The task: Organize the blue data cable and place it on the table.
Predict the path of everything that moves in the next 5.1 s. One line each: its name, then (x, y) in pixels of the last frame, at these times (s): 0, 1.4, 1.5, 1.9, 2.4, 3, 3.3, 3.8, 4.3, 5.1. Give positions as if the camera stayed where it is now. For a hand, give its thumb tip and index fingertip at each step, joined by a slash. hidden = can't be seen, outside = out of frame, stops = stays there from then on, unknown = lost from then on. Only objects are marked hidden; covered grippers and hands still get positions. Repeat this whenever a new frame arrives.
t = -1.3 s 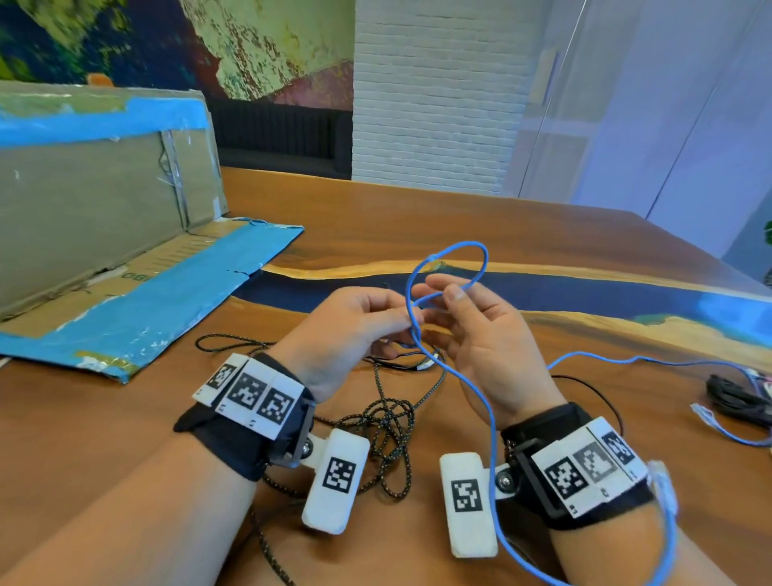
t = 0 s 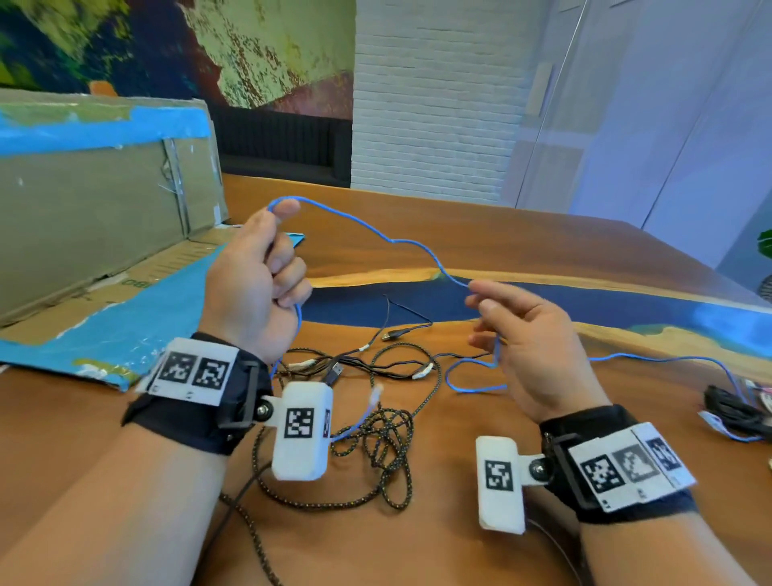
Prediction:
blue data cable: (396, 242) (381, 295) (377, 313) (419, 290) (382, 314) (403, 334) (410, 326) (381, 320) (430, 367) (424, 292)
left hand: (268, 217)/(298, 209) (278, 220)/(327, 208) (295, 232)/(329, 222) (385, 269)/(397, 310) (328, 245)/(365, 233) (404, 291)/(426, 320) (405, 304)/(438, 347) (349, 256)/(374, 244) (421, 316)/(422, 365) (321, 246)/(334, 269)
right hand: (484, 306)/(471, 285) (464, 326)/(443, 318) (443, 344)/(421, 335) (415, 315)/(409, 281) (411, 333)/(392, 329) (415, 329)/(408, 351) (427, 315)/(437, 322) (403, 353)/(377, 340) (429, 324)/(428, 337) (507, 289)/(502, 281)

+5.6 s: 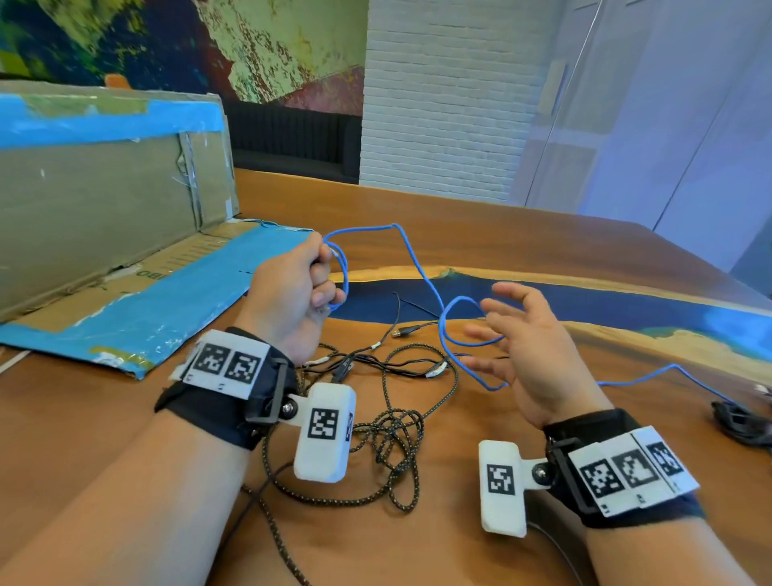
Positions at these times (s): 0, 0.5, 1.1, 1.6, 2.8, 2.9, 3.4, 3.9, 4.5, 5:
blue data cable: (422, 273) (434, 299) (377, 311) (454, 345) (422, 293) (423, 291) (483, 282) (499, 310) (491, 270) (478, 277)
left hand: (316, 237)/(331, 256) (387, 276)/(392, 306) (348, 244)/(375, 231) (445, 326)/(428, 369) (309, 240)/(316, 265) (316, 246)/(321, 269) (410, 290)/(413, 326) (537, 333)/(529, 360) (504, 257)/(505, 289) (486, 267)/(489, 299)
right hand: (490, 314)/(487, 291) (451, 300)/(445, 268) (402, 375)/(375, 366) (448, 349)/(434, 358) (520, 284)/(527, 298) (524, 283)/(523, 310) (495, 307)/(486, 306) (500, 313)/(486, 300) (620, 364)/(620, 377) (662, 314)/(658, 321)

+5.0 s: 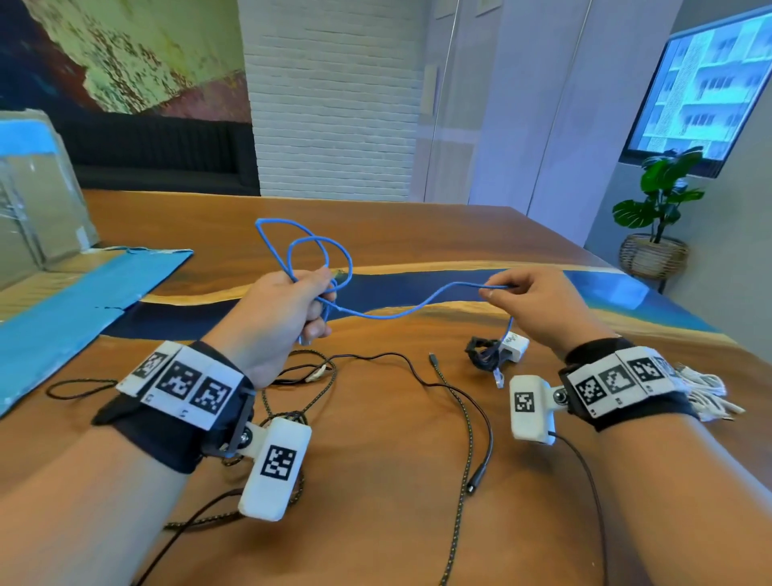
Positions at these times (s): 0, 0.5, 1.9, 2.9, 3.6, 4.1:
blue data cable: (326, 278) (322, 276) (317, 310) (281, 276) (252, 264) (256, 280)
left hand: (325, 268)/(333, 297) (318, 267)/(330, 295) (314, 299)/(324, 324) (287, 269)/(300, 294) (186, 266)/(194, 279) (213, 277)/(224, 295)
right hand: (484, 286)/(481, 292) (488, 354)/(492, 340) (431, 311)/(432, 323) (369, 270)/(375, 230) (408, 242)/(405, 250) (343, 299)/(333, 254)

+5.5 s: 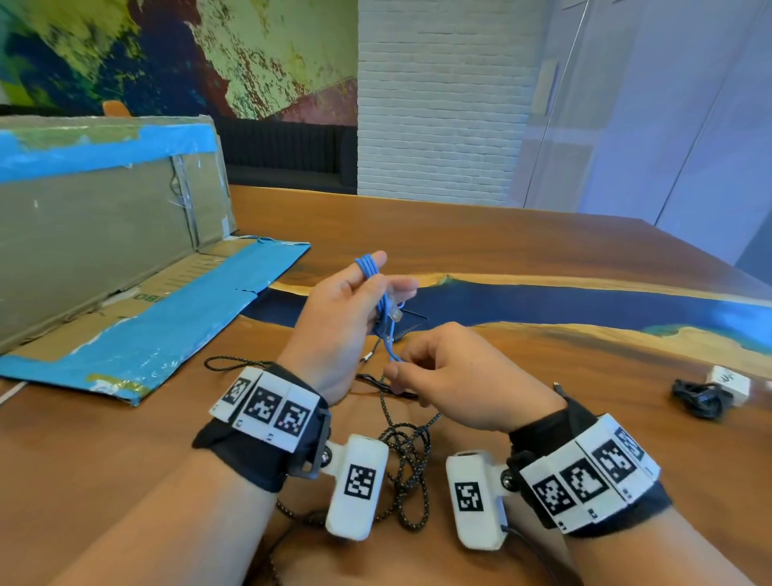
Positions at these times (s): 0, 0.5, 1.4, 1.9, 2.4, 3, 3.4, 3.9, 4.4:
blue data cable: (384, 302) (420, 332) (343, 295) (405, 325) (403, 312) (410, 326) (407, 331) (404, 327) (417, 328)
left hand: (377, 276)/(383, 255) (423, 331)/(416, 371) (306, 249)/(335, 235) (405, 294)/(423, 356) (369, 270)/(414, 274) (383, 275)/(386, 307) (382, 285)/(389, 316) (382, 290)/(398, 321) (390, 294)/(410, 324)
right hand: (383, 366)/(405, 394) (443, 314)/(462, 320) (404, 370)/(398, 385) (466, 286)/(462, 289) (441, 312)/(413, 299) (416, 320)/(408, 319) (413, 321)/(390, 322) (413, 329)/(411, 306) (397, 348)/(409, 297)

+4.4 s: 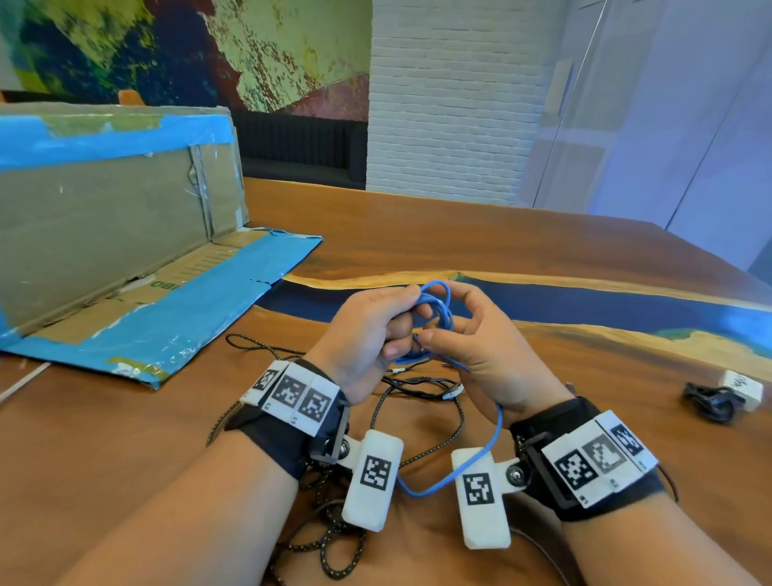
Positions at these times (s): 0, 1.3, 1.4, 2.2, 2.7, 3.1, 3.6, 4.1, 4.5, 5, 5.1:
blue data cable: (434, 321) (417, 320) (422, 324) (421, 316) (421, 312) (424, 313) (426, 313) (426, 315) (413, 305) (381, 283) (389, 290)
left hand: (409, 287)/(428, 318) (387, 282)/(415, 293) (398, 281)/(426, 296) (407, 291)/(420, 296) (396, 282)/(407, 282) (398, 278)/(412, 278) (398, 281)/(412, 282) (399, 282)/(413, 281) (386, 273)/(401, 273) (357, 261)/(369, 259) (364, 263)/(376, 262)
right hand: (415, 341)/(427, 291) (513, 275)/(499, 236) (518, 269)/(511, 225) (535, 259)/(514, 239) (496, 282)/(453, 288) (435, 352)/(430, 352) (455, 324)/(441, 323) (483, 298)/(469, 295) (436, 336)/(417, 308) (565, 258)/(541, 284) (534, 283)/(520, 283)

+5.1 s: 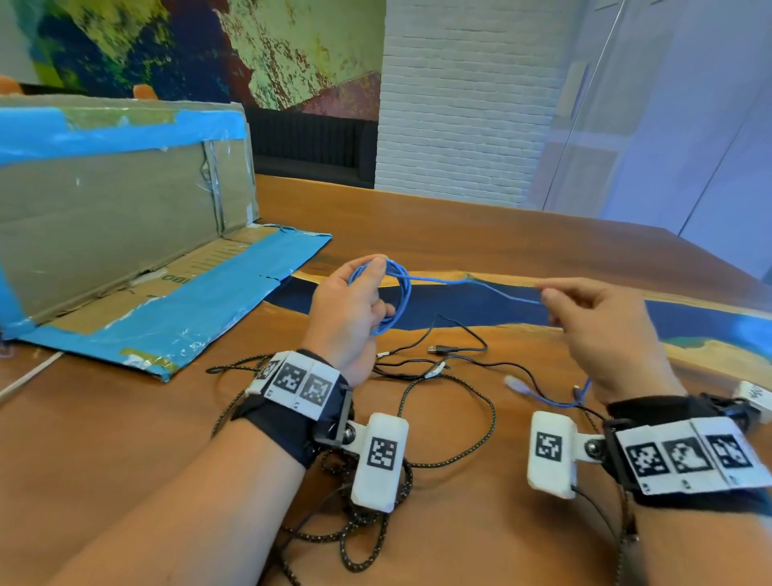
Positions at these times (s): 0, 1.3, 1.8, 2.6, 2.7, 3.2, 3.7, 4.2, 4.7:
blue data cable: (401, 290) (447, 311) (443, 309) (443, 311) (441, 311) (449, 313) (436, 307) (420, 300) (425, 277)
left hand: (377, 262)/(388, 261) (416, 271)/(443, 272) (416, 274)/(444, 276) (422, 276)/(456, 291) (425, 273)/(459, 293) (437, 282)/(456, 287) (418, 292)/(432, 277) (399, 281)/(408, 264) (401, 272)/(415, 259)
right hand: (548, 287)/(533, 286) (464, 308)/(460, 312) (460, 311)/(437, 316) (444, 312)/(430, 318) (445, 312)/(425, 316) (451, 333)/(450, 313) (474, 305)/(471, 292) (477, 307)/(460, 288) (453, 325)/(446, 320)

